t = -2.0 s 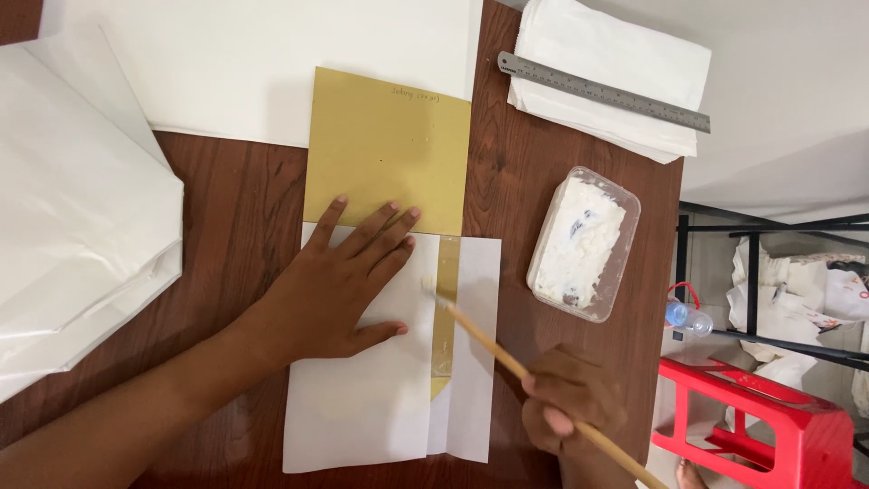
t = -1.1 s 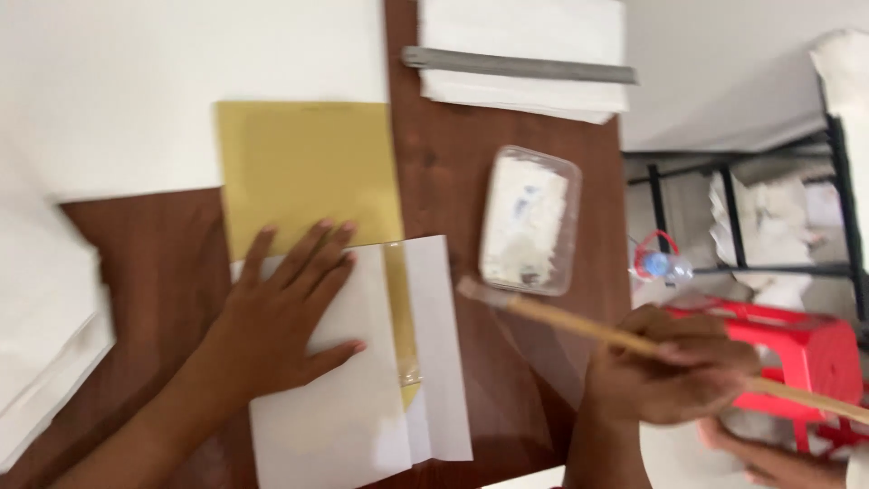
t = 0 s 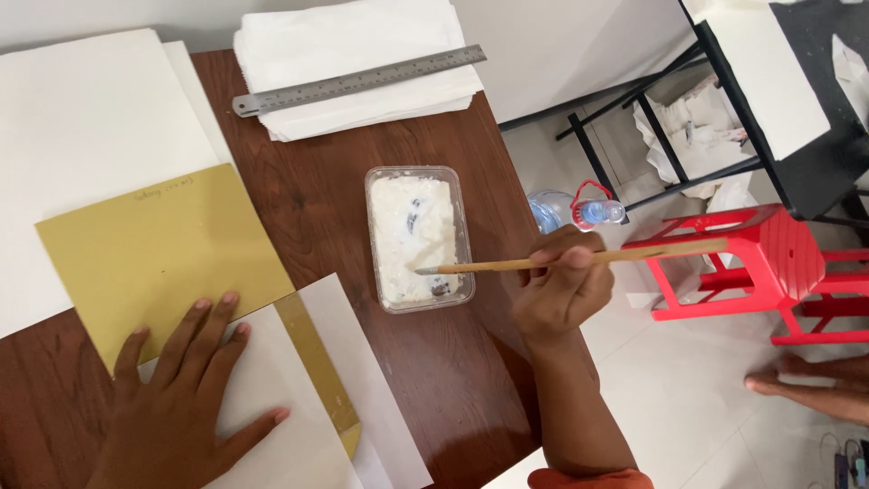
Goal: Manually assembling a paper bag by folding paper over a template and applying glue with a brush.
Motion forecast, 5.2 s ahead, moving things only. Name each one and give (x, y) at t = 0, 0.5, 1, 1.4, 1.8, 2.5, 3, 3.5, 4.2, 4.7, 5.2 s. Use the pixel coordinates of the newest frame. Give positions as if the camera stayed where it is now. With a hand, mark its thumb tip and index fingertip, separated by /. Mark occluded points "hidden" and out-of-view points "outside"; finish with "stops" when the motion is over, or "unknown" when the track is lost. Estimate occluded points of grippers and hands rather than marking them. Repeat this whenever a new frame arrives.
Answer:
wooden glue brush: (570, 259) (531, 246) (459, 361) (434, 442) (451, 442) (447, 406) (444, 398) (443, 409) (489, 350) (571, 256) (569, 261)
left hand: (284, 405)/(240, 330) (291, 421)/(247, 334) (296, 428)/(247, 339) (307, 466)/(236, 331) (309, 462)/(240, 332) (309, 457)/(239, 329) (309, 458)/(238, 327) (310, 459)/(238, 328) (299, 424)/(238, 330) (274, 384)/(244, 327) (278, 374)/(247, 321)
right hand: (586, 253)/(539, 263) (555, 225)/(537, 243) (514, 376)/(478, 355) (444, 444)/(449, 440) (435, 456)/(425, 437) (444, 410)/(430, 407) (458, 385)/(465, 390) (465, 422)/(450, 404) (541, 369)/(520, 336) (561, 248)/(545, 252) (562, 254)/(537, 261)

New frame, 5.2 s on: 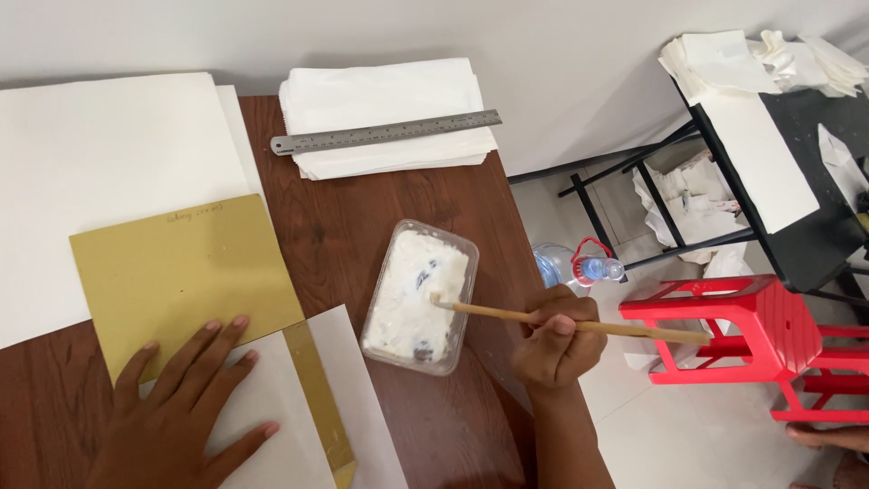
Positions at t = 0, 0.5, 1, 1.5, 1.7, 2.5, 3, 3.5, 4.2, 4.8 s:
wooden glue brush: (570, 323) (565, 313) (539, 291) (515, 348) (476, 429) (428, 423) outside (442, 483) (450, 457) (471, 425)
left hand: (271, 415)/(247, 357) (272, 414)/(249, 355) (269, 419)/(247, 360) (276, 432)/(246, 361) (274, 432)/(244, 362) (281, 456)/(244, 362) (277, 455)/(239, 366) (278, 452)/(241, 363) stops
right hand: (565, 316)/(539, 320) (568, 305)/(541, 313) (573, 270)/(540, 288) (549, 334)/(522, 346) (487, 427)/(470, 424) (425, 422)/(417, 430) outside outside/(420, 485) (451, 465)/(440, 460) (477, 436)/(469, 424)

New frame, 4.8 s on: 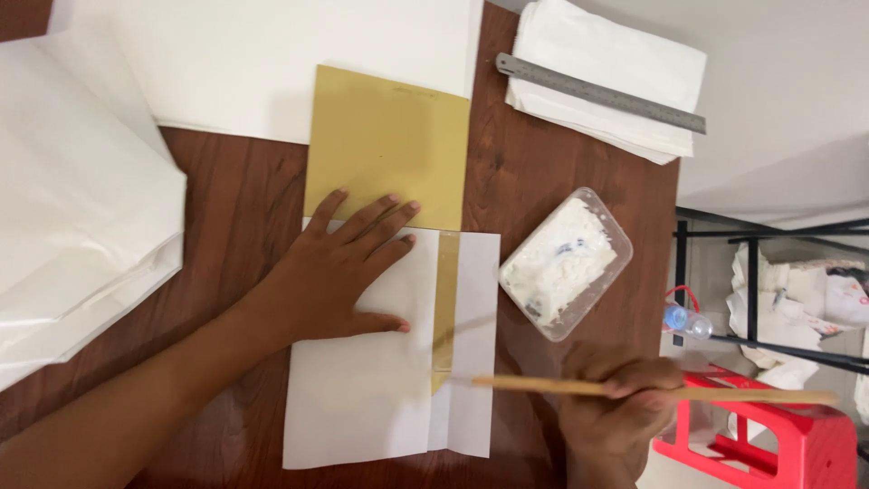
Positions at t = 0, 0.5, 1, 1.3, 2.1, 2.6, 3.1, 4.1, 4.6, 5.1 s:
wooden glue brush: (638, 391) (722, 335) (723, 367) (708, 340) (681, 379) (586, 437) (586, 443) (517, 459) (555, 433) (595, 449)
left hand: (411, 328)/(407, 242) (412, 304)/(410, 240) (415, 299)/(414, 239) (415, 300)/(416, 239) (410, 312)/(408, 238) (411, 316)/(406, 238) (411, 314)/(407, 237) (397, 375)/(409, 234) stops
right hand: (659, 402)/(620, 390) (732, 325)/(693, 321) (730, 353)/(691, 345) (713, 330)/(681, 319) (719, 394)/(671, 382) (580, 450)/(546, 433) (575, 445)/(544, 428) (508, 445)/(535, 463) (595, 465)/(558, 441) (595, 458)/(551, 449)

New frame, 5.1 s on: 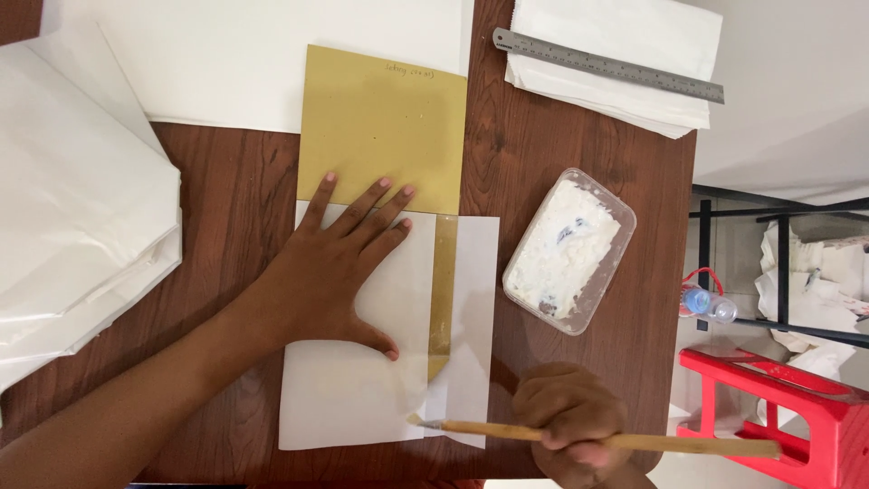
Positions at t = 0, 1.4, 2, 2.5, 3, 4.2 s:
wooden glue brush: (593, 439) (653, 388) (660, 376) (610, 427) (597, 432) (529, 418)
folded white paper sheet: (390, 327) (385, 337) (367, 278) (362, 273) (359, 265) (359, 265)
yellow cardboard template: (382, 166) (387, 170) (317, 90) (329, 106) stops
left hand: (398, 365)/(406, 221) (371, 246)/(299, 187) (320, 191)/(216, 126) (360, 270)/(347, 226) (389, 336)/(371, 219) (374, 297)/(364, 203)
right hand: (591, 448)/(549, 439) (670, 391)/(617, 381) (691, 375)/(646, 371) (663, 442)/(625, 425) (661, 463)/(623, 433) (533, 427)/(522, 417)

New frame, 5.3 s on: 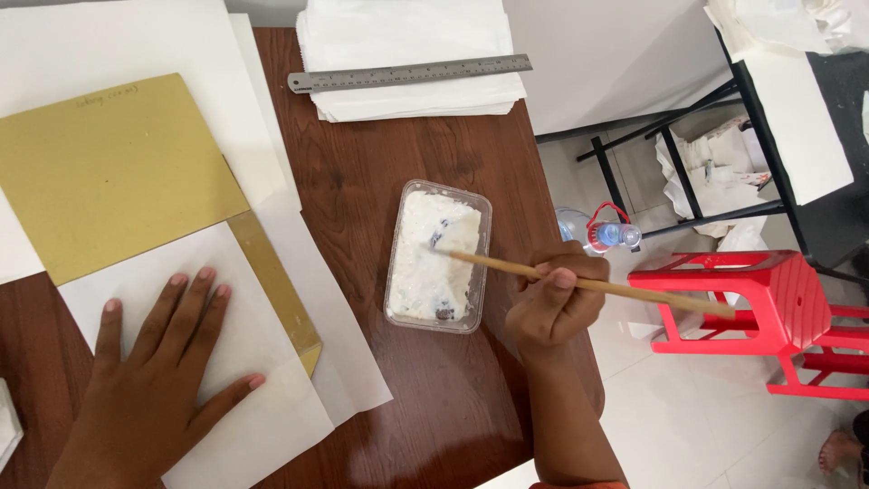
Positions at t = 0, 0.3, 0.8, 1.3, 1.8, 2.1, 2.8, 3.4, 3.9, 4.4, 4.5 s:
wooden glue brush: (581, 281) (555, 274) (548, 280) (553, 278) (560, 254) (555, 259) (539, 246) (417, 426) (413, 437) (414, 433) (420, 431)
right hand: (562, 268)/(545, 269) (544, 267)/(521, 269) (536, 273)/(522, 265) (548, 272)/(528, 267) (573, 244)/(550, 252) (554, 251)/(533, 258) (579, 223)/(559, 239) (426, 438)/(426, 421) (440, 448)/(434, 438) (453, 444)/(444, 433) (426, 453)/(425, 433)

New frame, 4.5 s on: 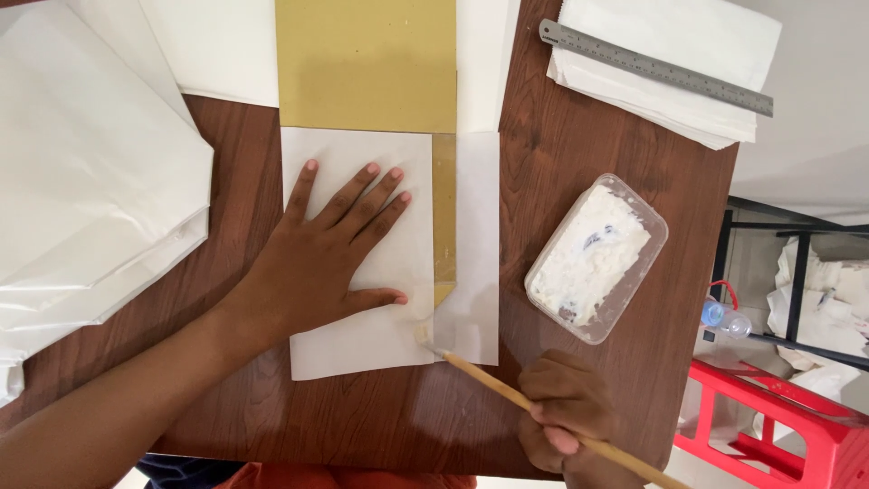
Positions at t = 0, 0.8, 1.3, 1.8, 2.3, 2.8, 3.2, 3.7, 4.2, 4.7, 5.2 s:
wooden glue brush: (557, 417) (642, 338) (669, 238) (657, 240) stops
folded white paper sheet: (392, 251) (392, 251) (392, 251) (392, 251) (392, 251) (369, 277) (356, 272) stops
left hand: (408, 297)/(409, 193) (409, 298)/(408, 194) (404, 291)/(404, 196) (395, 278)/(396, 206) (394, 280)/(392, 203) (385, 290)/(386, 217) (385, 286)/(389, 209) (386, 277)/(389, 201) (388, 275)/(387, 199) (387, 274)/(388, 198) (379, 251)/(382, 184)
right hand: (572, 442)/(548, 419) (656, 334)/(630, 346) (724, 241)/(695, 256) (708, 240)/(667, 264) (511, 374)/(504, 361) (414, 347)/(443, 353) (422, 253)/(428, 255) (412, 239)/(407, 206) (408, 234)/(410, 222) (437, 227)/(415, 184) (408, 240)/(398, 181)

